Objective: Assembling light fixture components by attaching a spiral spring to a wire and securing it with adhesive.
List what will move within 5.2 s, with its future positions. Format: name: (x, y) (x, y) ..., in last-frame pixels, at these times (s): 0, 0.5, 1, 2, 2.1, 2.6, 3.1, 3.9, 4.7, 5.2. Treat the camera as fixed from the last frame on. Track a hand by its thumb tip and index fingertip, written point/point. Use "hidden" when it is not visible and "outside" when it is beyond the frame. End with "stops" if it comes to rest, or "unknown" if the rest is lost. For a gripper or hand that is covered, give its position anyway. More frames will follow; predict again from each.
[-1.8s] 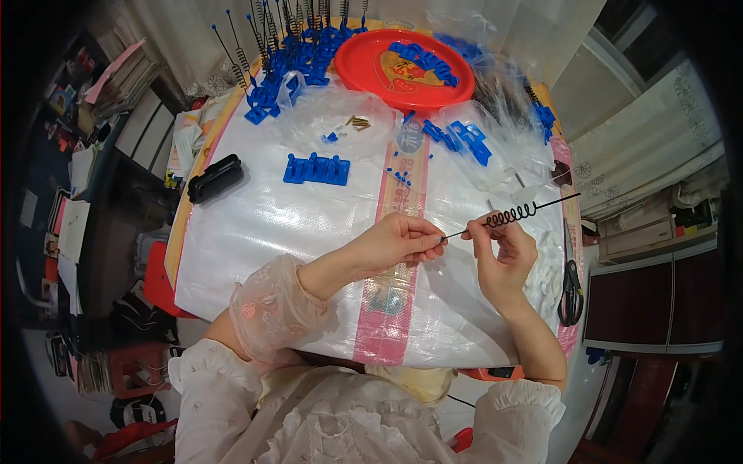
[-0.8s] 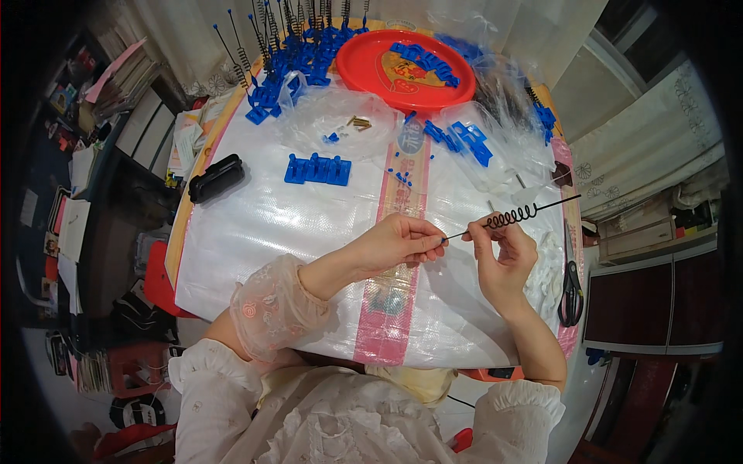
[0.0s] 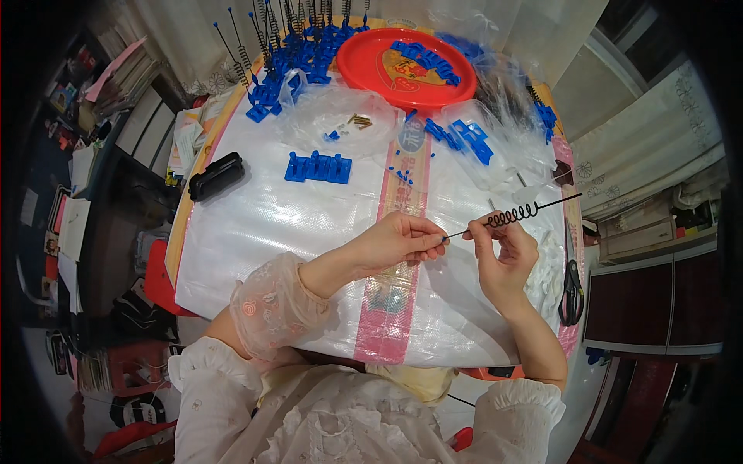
black wire rod with spiral coil: (512, 215) (513, 216) (512, 218) (512, 217) (513, 220) (515, 216) (516, 217) (512, 217) (505, 210) (496, 217)

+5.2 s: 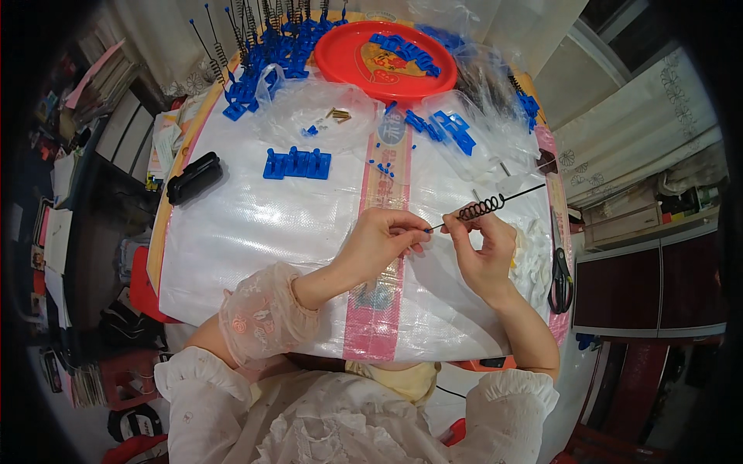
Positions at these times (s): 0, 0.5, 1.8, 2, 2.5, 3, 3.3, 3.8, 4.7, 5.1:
black wire rod with spiral coil: (482, 208) (475, 227) (485, 206) (490, 194) (481, 216) (489, 215) (486, 216) (486, 212) stops
left hand: (423, 236)/(429, 230) (423, 229)/(427, 222) (416, 219)/(423, 215) (415, 219)/(423, 215) (416, 221)/(423, 217) (419, 223)/(427, 222) stops

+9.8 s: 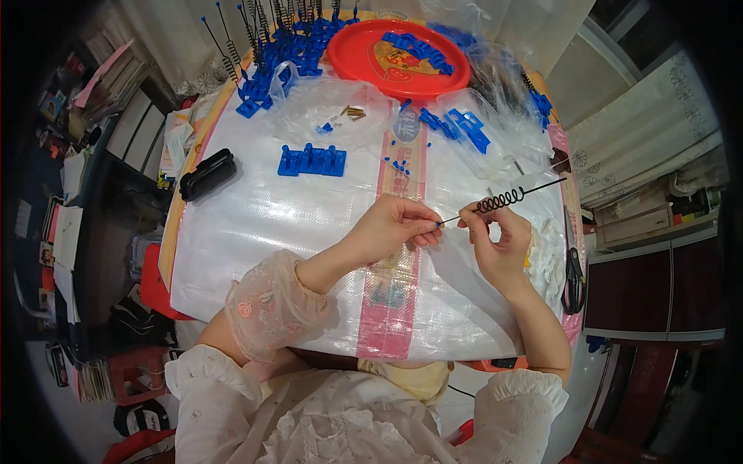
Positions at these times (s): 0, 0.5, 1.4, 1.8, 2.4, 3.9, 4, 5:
black wire rod with spiral coil: (500, 200) (501, 199) (501, 200) (501, 199) (500, 200) (509, 175) (510, 174) (482, 194)
tiny blue end cap: (439, 224) (440, 223) (439, 224) (439, 224) (439, 225) (441, 208) (441, 210) (540, 157)
right hand: (464, 214)/(466, 213) (464, 213)/(467, 213) (464, 214)/(466, 212) (465, 214)/(466, 212) (464, 214)/(467, 212) (488, 183)/(484, 188) (488, 183)/(483, 188) (502, 190)/(502, 175)

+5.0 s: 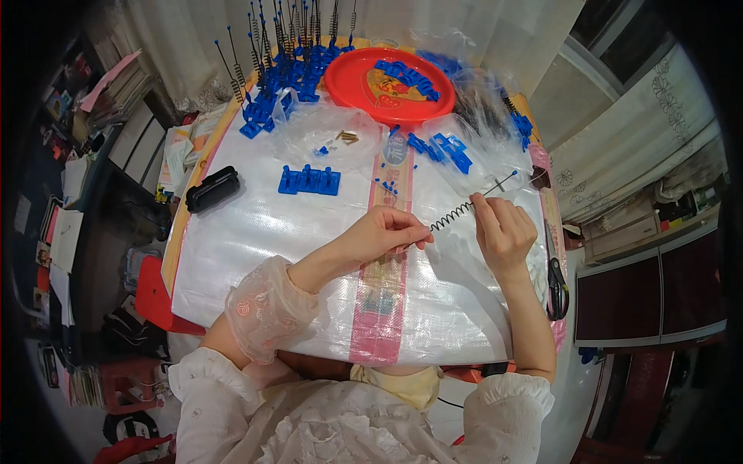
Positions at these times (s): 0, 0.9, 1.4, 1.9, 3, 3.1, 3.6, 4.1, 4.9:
black wire rod with spiral coil: (462, 209) (458, 209) (455, 208) (453, 211) (480, 216) (476, 219) (468, 224) (446, 241) (435, 228)
tiny blue end cap: (514, 173) (522, 167) (516, 166) (512, 166) (568, 200) (565, 201) (561, 214) (538, 244) (512, 220)
small blue plastic connector: hidden hidden hidden hidden (397, 227) (401, 230) (400, 233) (410, 242) (401, 231)
left hand: (426, 230)/(430, 241) (395, 175)/(400, 174) (319, 131)/(320, 127) (312, 152)/(315, 145) (391, 226)/(401, 223) (395, 228)/(406, 225) (395, 231)/(408, 227) (402, 239)/(412, 234) (398, 236)/(399, 224)
right hand: (481, 205)/(479, 191) (461, 203)/(449, 204) (455, 206)/(444, 207) (451, 210)/(440, 211) (478, 215)/(471, 207) (473, 217)/(467, 209) (462, 224)/(458, 215) (436, 243)/(432, 230) (430, 228)/(424, 223)

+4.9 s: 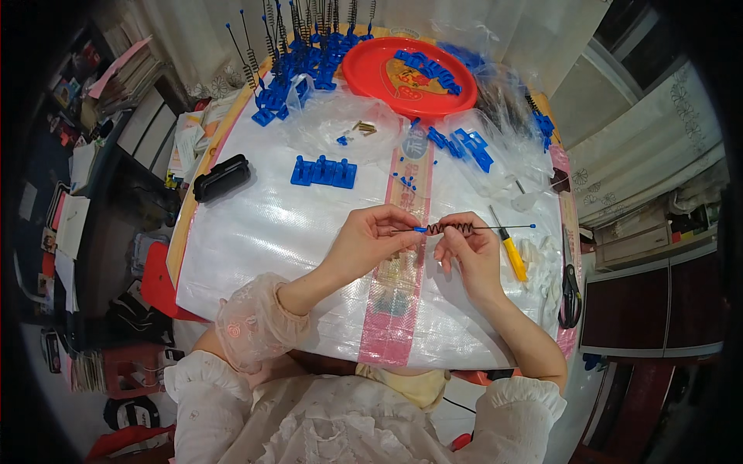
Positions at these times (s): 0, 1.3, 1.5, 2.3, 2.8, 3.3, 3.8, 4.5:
black wire rod with spiral coil: (455, 229) (444, 255) (435, 254) stops
tiny blue end cap: (533, 225) (450, 191) (444, 190) stops
small blue plastic connector: (419, 230) (413, 222) (430, 250) (436, 246) (439, 237) (456, 226) (407, 223) (406, 227)
blue plastic base plate: (347, 175) (347, 175) (347, 175) (345, 175) (401, 234) (402, 241) stops
left hand: (416, 235)/(418, 222) (403, 226)/(410, 220) (421, 250)/(427, 252) (345, 170)/(339, 162) (398, 223)/(393, 218) (400, 241)/(400, 233) stops
right hand: (450, 229)/(444, 222) (436, 244)/(446, 238) (427, 256)/(429, 241) (433, 253)/(431, 244) (437, 244)/(436, 237) (458, 234)/(456, 226) (413, 228)/(410, 218) (414, 232)/(407, 220)

